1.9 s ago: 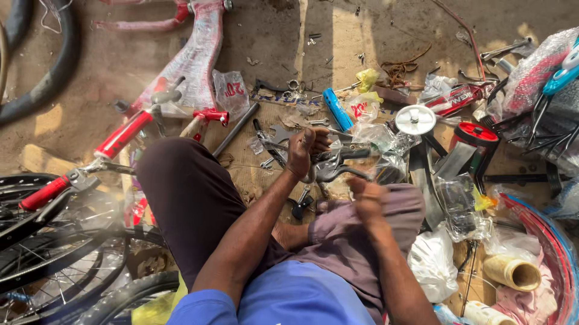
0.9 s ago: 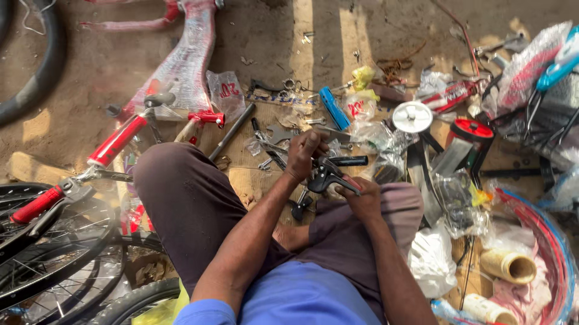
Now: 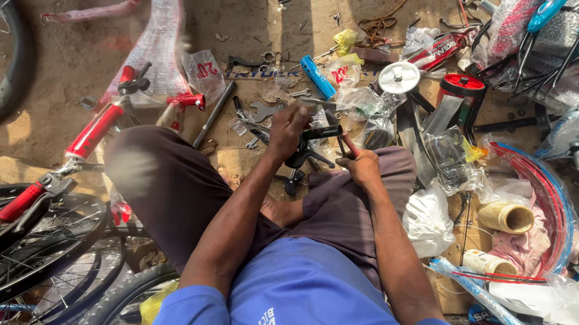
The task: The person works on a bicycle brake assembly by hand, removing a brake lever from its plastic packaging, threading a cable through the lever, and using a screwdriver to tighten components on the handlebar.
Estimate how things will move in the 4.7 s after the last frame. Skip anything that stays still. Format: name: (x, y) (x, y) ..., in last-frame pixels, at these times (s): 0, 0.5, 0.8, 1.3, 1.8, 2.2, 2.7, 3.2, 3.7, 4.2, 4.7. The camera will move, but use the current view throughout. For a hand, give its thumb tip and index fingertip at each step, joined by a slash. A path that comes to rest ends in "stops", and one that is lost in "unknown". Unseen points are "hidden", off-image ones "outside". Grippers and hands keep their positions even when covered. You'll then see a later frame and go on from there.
black plastic-wrapped handlebar: (258, 133) (274, 121) (309, 106) (277, 121) (251, 133) (245, 134) (249, 130) (249, 136) (247, 141) (272, 160) (272, 160)
black brake lever: (301, 157) (267, 153) (249, 151) (215, 112) (209, 143) (207, 145) (201, 147) (197, 145) (194, 144) (205, 141) (205, 141)
black brake lever: (290, 181) (290, 181) (290, 181) (290, 181) (285, 186) (295, 178) (361, 158) (367, 151) (337, 145) (289, 116) (258, 95)
red-handled pliers: (347, 146) (320, 141) (323, 152) stops
left hand: (303, 105)/(311, 109) (333, 170)/(323, 170) (263, 207)/(254, 202) (273, 154)/(276, 119) (285, 152)/(287, 146) (295, 146)/(284, 145) (292, 155)/(289, 149) (293, 167)/(295, 161) (302, 190)/(307, 169) (292, 127)/(292, 124) (245, 102)/(255, 100)
right hand: (338, 161)/(341, 158) (330, 144)/(334, 141) (348, 124)/(353, 109) (298, 133)/(303, 118) (291, 173)/(288, 165) (304, 178)/(302, 170) (346, 175)/(352, 154) (379, 145)/(359, 159) (353, 133)/(329, 134) (323, 137)/(322, 128) (354, 118)/(355, 109)

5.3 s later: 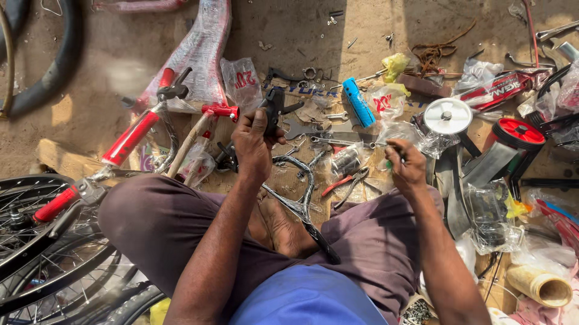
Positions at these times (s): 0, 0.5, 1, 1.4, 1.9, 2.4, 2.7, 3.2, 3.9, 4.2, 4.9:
black plastic-wrapped handlebar: (291, 185) (291, 185) (291, 185) (291, 185) (291, 185) (291, 185) (291, 185) (291, 185) (291, 185) (291, 185) (299, 160)
black brake lever: (226, 158) (226, 158) (226, 158) (226, 158) (226, 158) (226, 158) (226, 158) (226, 158) (226, 158) (226, 158) (248, 147)
black brake lever: (274, 105) (264, 104) (276, 110) (280, 111) (286, 113) (308, 132) (310, 129) (324, 116) (340, 119) (331, 111) (390, 178)
green-handled screwdriver: (387, 162) (378, 196) (352, 211) (354, 212) (358, 210) (367, 223) (368, 223) (379, 209) (380, 193) (378, 173) (430, 171)
left hand: (257, 112)/(265, 112) (244, 105)/(253, 107) (256, 109)/(265, 110) (265, 109)/(271, 111) (271, 112)/(276, 114) (297, 127)/(297, 127) (297, 126)/(299, 128) (303, 116)/(305, 119) (324, 120)/(322, 122) (313, 112)/(313, 114) (346, 199)/(354, 181)
right hand: (390, 151)/(389, 144) (369, 201)/(373, 190) (358, 235)/(366, 207) (355, 232)/(364, 210) (361, 229)/(368, 215) (386, 232)/(381, 218) (387, 240)/(382, 226) (385, 229)/(389, 208) (368, 195)/(374, 191) (375, 169)/(376, 165) (364, 181)/(367, 161)

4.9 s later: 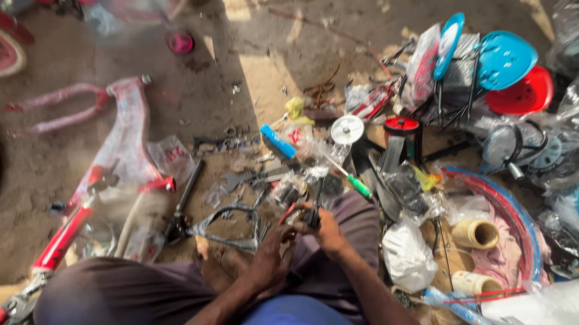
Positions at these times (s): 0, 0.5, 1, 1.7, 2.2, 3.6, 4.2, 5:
black plastic-wrapped handlebar: (233, 226) (219, 226) (210, 226) (194, 208) (195, 211) (199, 223) (198, 222) (245, 220)
black brake lever: (176, 228) (163, 247) (155, 238) (145, 211) (148, 221) (156, 240) (160, 238) (196, 234)
black brake lever: (313, 212) (341, 220) (305, 229) (284, 235) (270, 208) (243, 205) (257, 222) (274, 243)
left hand: (289, 245)/(290, 226) (278, 248)/(277, 247) (275, 240)/(270, 227) (270, 222)/(263, 216) (266, 220)/(259, 206) (263, 216)/(254, 210) (261, 215)/(253, 214) (260, 251)/(264, 221)
right hand: (298, 222)/(297, 205) (332, 230)/(328, 216) (310, 234)/(306, 227) (277, 235)/(275, 229) (274, 205)/(261, 210) (256, 224)/(246, 183) (246, 211)/(247, 205) (319, 258)/(321, 251)

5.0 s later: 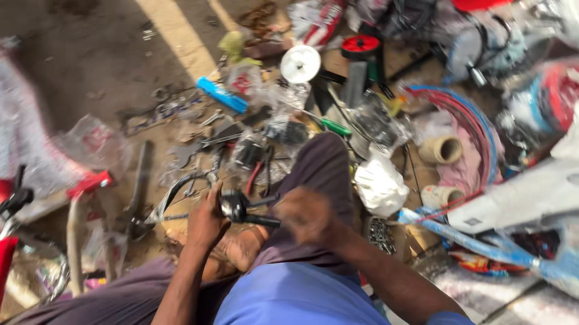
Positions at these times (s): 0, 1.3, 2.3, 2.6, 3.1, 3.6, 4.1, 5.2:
black plastic-wrapped handlebar: (190, 194) (217, 210) stops
black brake lever: (233, 205) (256, 222) stops
clear plastic grip bag: (247, 151) (230, 172) (222, 180) (221, 178) (210, 221) (275, 311) (286, 245) (259, 262)
left hand: (225, 212)/(220, 181) (223, 194)/(196, 174) (220, 187)/(225, 198) (222, 197)/(221, 214) (216, 224)/(212, 225) outside (293, 262)/(271, 238) (276, 250)/(267, 242)
right hand: (283, 210)/(283, 204) (254, 168)/(253, 164) (221, 155)/(225, 155) (223, 150)/(227, 154) (219, 231)/(215, 219) outside/(334, 308) (318, 224)/(311, 226) (293, 214)/(287, 204)

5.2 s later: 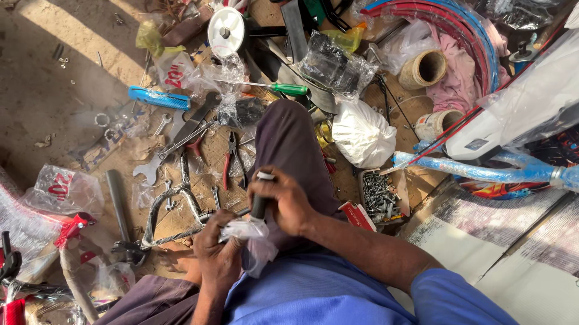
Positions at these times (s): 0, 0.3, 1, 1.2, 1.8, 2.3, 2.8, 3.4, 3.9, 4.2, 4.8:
black plastic-wrapped handlebar: (179, 215) (179, 215) (179, 215) (179, 215) (179, 215) (157, 231) (135, 208) (146, 203) (148, 200) (153, 203) (130, 216)
black brake lever: (131, 251) (131, 251) (131, 251) (131, 251) (130, 255) (129, 258) (131, 247) (155, 245) (157, 243) (160, 247) (142, 247)
black brake lever: (211, 213) (211, 213) (211, 213) (211, 213) (211, 213) (212, 220) (179, 170) (182, 158) (184, 157) (191, 161) (162, 171)
clear plastic grip bag: (251, 240) (255, 239) (258, 211) (253, 216) (162, 219) (143, 203) stops
black rubber handlebar grip: (261, 194) (250, 199) (270, 179) (266, 195) (329, 87) (285, 102) (287, 160) (291, 132) (285, 134) (294, 140) (271, 144)
black rubber handlebar grip: (248, 256) (242, 249) (251, 199) (249, 213) (292, 82) (248, 114) (248, 114) hidden hidden hidden hidden
left hand: (249, 230)/(240, 224) (225, 224)/(234, 211) (225, 206)/(232, 198) (226, 200)/(236, 194) (166, 231)/(128, 220) (245, 204)/(229, 199) (213, 140)/(212, 157) (227, 134)/(220, 151) (232, 134)/(223, 150) (232, 134)/(225, 149) (207, 140)/(209, 158)
right hand: (257, 188)/(253, 179) (244, 216)/(233, 199) (264, 204)/(248, 182) (264, 219)/(248, 203) (312, 70)/(319, 66) (281, 114)/(275, 93) (276, 177)/(274, 160) (281, 157)/(289, 143) (275, 149)/(282, 137) (283, 151)/(282, 140) (274, 162)/(262, 142)

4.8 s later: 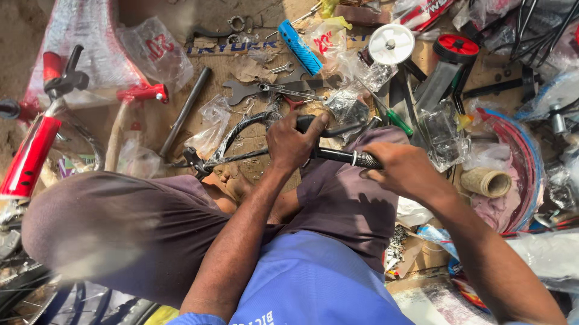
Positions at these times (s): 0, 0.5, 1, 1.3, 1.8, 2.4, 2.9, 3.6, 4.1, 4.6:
black plastic-wrapped handlebar: (249, 140) (242, 133) (243, 138) (265, 138) (280, 133) (275, 132) (347, 177) hidden hidden hidden
black brake lever: (195, 162) (191, 159) (188, 160) (206, 168) (198, 152) (201, 152) (237, 170) hidden hidden hidden
black brake lever: (309, 125) (304, 118) (303, 129) (291, 122) (283, 134) (281, 134) (272, 139) (260, 148) (258, 144) (274, 152)
black rubber handlebar grip: (371, 161) (365, 156) (361, 165) (353, 158) (334, 180) (326, 173) hidden hidden hidden hidden
left hand: (329, 119)/(306, 131) (324, 113)/(302, 120) (319, 121)/(301, 123) (308, 117)/(286, 115) (298, 131)/(280, 128) (295, 127)/(277, 128) (278, 130)/(269, 127) (251, 128)/(249, 139) (252, 126)/(249, 129) (278, 137)/(268, 135)
right hand: (362, 177)/(363, 153) (355, 170)/(359, 149) (346, 169)/(349, 155) (337, 153)/(335, 148) (309, 187)/(298, 165) (307, 169)/(306, 165) (297, 174)/(299, 170) (302, 185)/(312, 173) (306, 190)/(307, 180) (312, 191)/(315, 184)

